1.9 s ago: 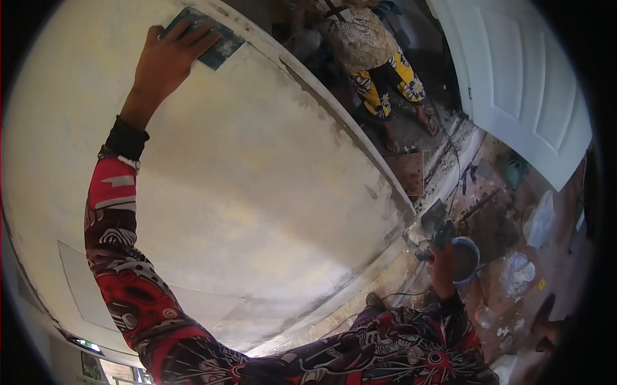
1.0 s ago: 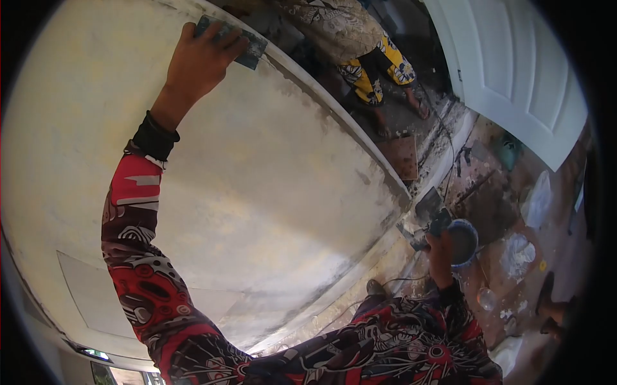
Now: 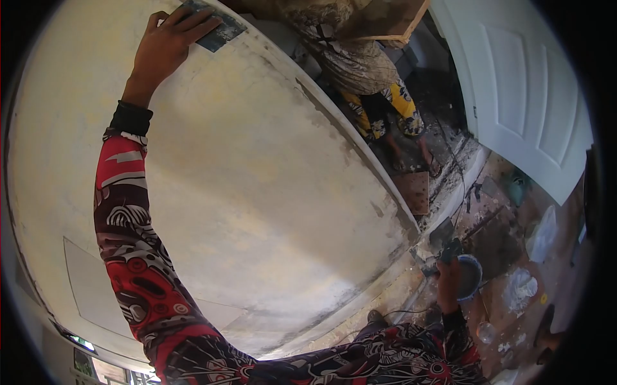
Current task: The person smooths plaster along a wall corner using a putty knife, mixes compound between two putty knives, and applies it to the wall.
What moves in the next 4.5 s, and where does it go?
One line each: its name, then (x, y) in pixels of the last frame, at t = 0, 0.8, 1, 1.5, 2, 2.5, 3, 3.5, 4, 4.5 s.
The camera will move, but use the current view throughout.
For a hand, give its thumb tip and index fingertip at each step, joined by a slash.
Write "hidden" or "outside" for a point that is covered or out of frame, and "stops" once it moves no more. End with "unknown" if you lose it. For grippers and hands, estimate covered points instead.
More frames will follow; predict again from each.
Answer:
dark blue rectangular putty blade: (209, 25) (183, 6) (199, 13) (233, 51) (216, 33) (207, 55) (225, 26) (242, 70) (180, 10) (162, 37)
left hand: (180, 33)/(219, 15) (161, 22)/outside (183, 25)/(205, 4) (223, 56)/(245, 47) (193, 44)/(226, 25) (183, 63)/(217, 44) (208, 34)/(231, 21) (233, 80)/(253, 69) (145, 23)/outside (134, 50)/(159, 25)

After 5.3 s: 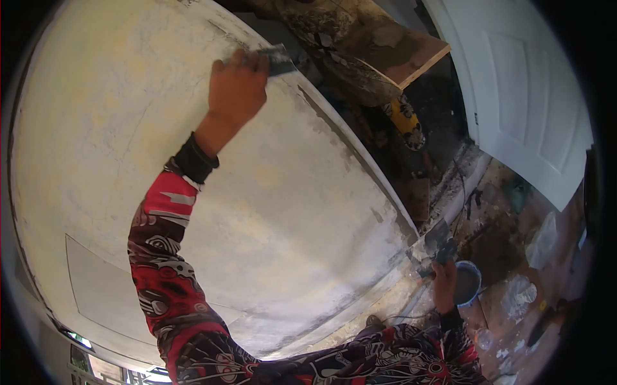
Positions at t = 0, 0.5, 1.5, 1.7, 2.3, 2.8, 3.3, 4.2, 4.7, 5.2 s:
dark blue rectangular putty blade: (264, 63) (337, 169) (367, 264) (366, 268) (362, 279) (332, 253) (339, 273) (331, 294) (325, 279) (321, 268)
dark plaster-smeared putty blade: (432, 249) (432, 251) (413, 258) (413, 258) (411, 258) (387, 298) (380, 271) (377, 268) (394, 264) (362, 293)
left hand: (253, 75)/(261, 58) (328, 178)/(333, 170) (360, 278)/(366, 271) (357, 286)/(365, 278) (354, 282)/(364, 278) (324, 263)/(331, 258) (327, 281)/(336, 266) (331, 293)/(338, 285) (317, 286)/(324, 283) (314, 277)/(321, 268)
right hand: (434, 263)/(436, 257) (435, 266)/(436, 255) (425, 271)/(421, 263) (423, 274)/(421, 266) (411, 280)/(412, 275) (397, 314)/(398, 300) (388, 285)/(385, 274) (388, 282)/(387, 268) (398, 283)/(399, 272) (366, 310)/(367, 293)

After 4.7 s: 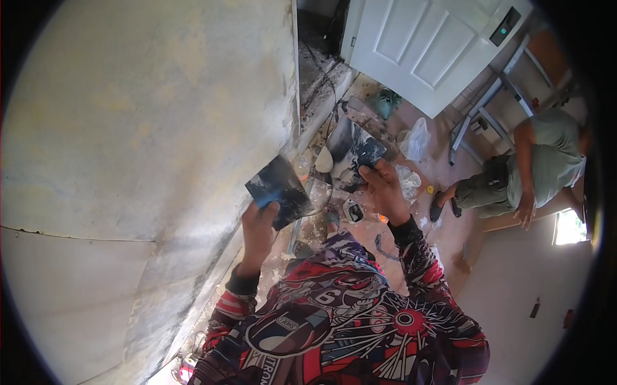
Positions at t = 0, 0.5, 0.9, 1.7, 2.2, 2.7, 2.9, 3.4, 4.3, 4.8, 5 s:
dark blue rectangular putty blade: (280, 192) (277, 179) (296, 195) (281, 172) (304, 173) (283, 178) (270, 172) (296, 179) (296, 160) (322, 131) (303, 151)
dark plaster-smeared putty blade: (351, 155) (326, 191) (354, 181) (348, 177) (342, 171) (342, 168) (341, 171) (327, 180) (322, 106) (332, 89) (335, 66)
left hand: (275, 201)/(279, 197) (272, 192)/(275, 180) (283, 196)/(294, 185) (271, 176)/(277, 169) (298, 182)/(302, 169) (270, 200)/(277, 186) (263, 182)/(267, 174) (288, 166)/(302, 160) (292, 167)/(287, 174) (329, 147)/(326, 137) (312, 165)/(308, 161)
right hand: (363, 170)/(357, 162) (339, 205)/(331, 189) (366, 177)/(350, 162) (361, 180)/(354, 175) (354, 179)/(349, 165) (359, 180)/(355, 164) (359, 178)/(353, 167) (343, 178)/(329, 165) (339, 109)/(334, 102) (350, 97)/(340, 87) (352, 62)/(339, 59)

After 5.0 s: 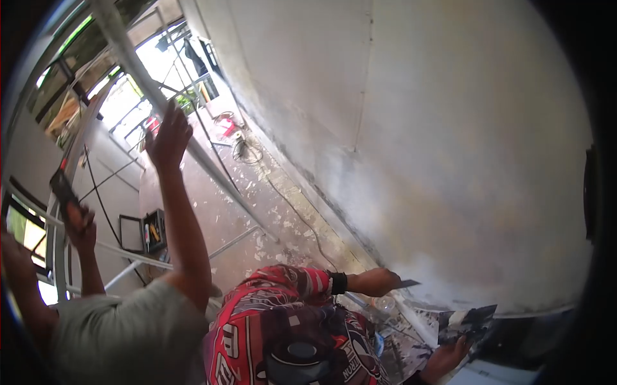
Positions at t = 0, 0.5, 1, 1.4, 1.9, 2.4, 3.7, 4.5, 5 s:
dark blue rectangular putty blade: (404, 284) (359, 270) (334, 269) (335, 266) (353, 241) (382, 234) (186, 223) (176, 208) (180, 198)
dark plaster-smeared putty blade: (466, 326) (437, 309) (415, 303) (412, 308) (402, 318) (402, 312) (188, 186) (182, 156) (183, 147)
left hand: (390, 289)/(394, 286) (356, 267)/(362, 263) (333, 268)/(337, 264) (332, 266)/(342, 256) (350, 238)/(361, 239) (375, 232)/(383, 230) (182, 225)/(185, 223) (173, 210)/(174, 211) (178, 198)/(180, 200)
right hand: (465, 341)/(470, 332) (435, 325)/(435, 311) (415, 319)/(421, 304) (409, 324)/(414, 311) (387, 330)/(400, 326) (385, 324)/(396, 317) (189, 188)/(192, 183) (185, 155)/(185, 154) (185, 147)/(185, 145)

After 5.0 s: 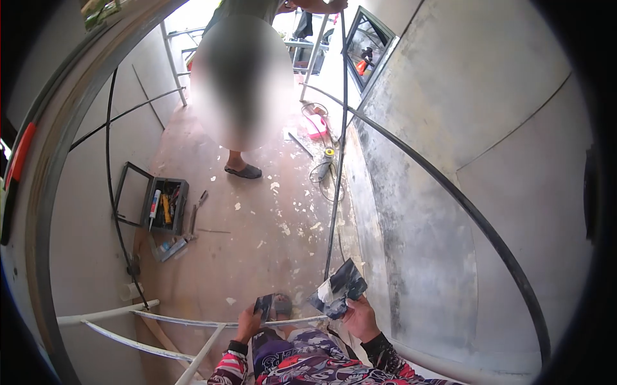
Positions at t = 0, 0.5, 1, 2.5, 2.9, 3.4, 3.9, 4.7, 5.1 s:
dark blue rectangular putty blade: (262, 308) (239, 306) (287, 331) outside outside hidden hidden hidden hidden
dark plaster-smeared putty blade: (338, 290) (351, 334) outside outside outside outside stops
left hand: (261, 312)/(259, 308) (237, 308)/(237, 307) (283, 328)/(283, 326) outside outside unknown
right hand: (349, 303)/(345, 291) (356, 346)/(355, 329) outside outside outside outside stops

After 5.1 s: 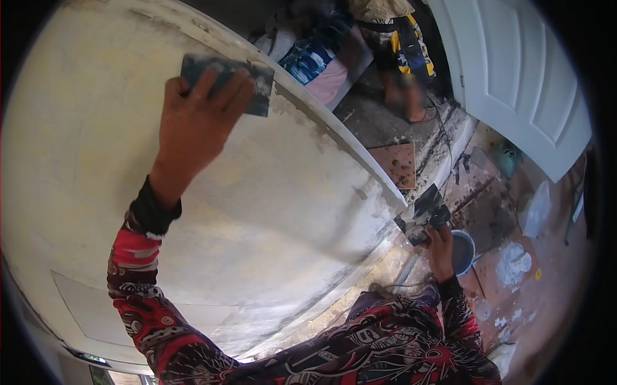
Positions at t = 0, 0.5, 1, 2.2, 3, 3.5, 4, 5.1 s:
dark blue rectangular putty blade: (227, 86) (210, 95) (232, 77) (236, 118) (174, 259) (102, 264) (103, 241) (314, 260)
dark plaster-smeared putty blade: (422, 215) (422, 216) (429, 216) (423, 218) (416, 215) (415, 228) hidden (427, 235)
left hand: (225, 105)/(243, 84) (201, 109)/(222, 83) (241, 92)/(251, 75) (231, 139)/(250, 114) (169, 269)/(174, 266) (98, 275)/(98, 267) (120, 257)/(111, 248) (303, 263)/(309, 251)
right hand: (429, 227)/(426, 223) (428, 227)/(426, 223) (435, 229)/(433, 223) (430, 230)/(427, 226) (428, 233)/(428, 217) (427, 235)/(420, 219) (424, 244)/(420, 233) (438, 244)/(437, 239)

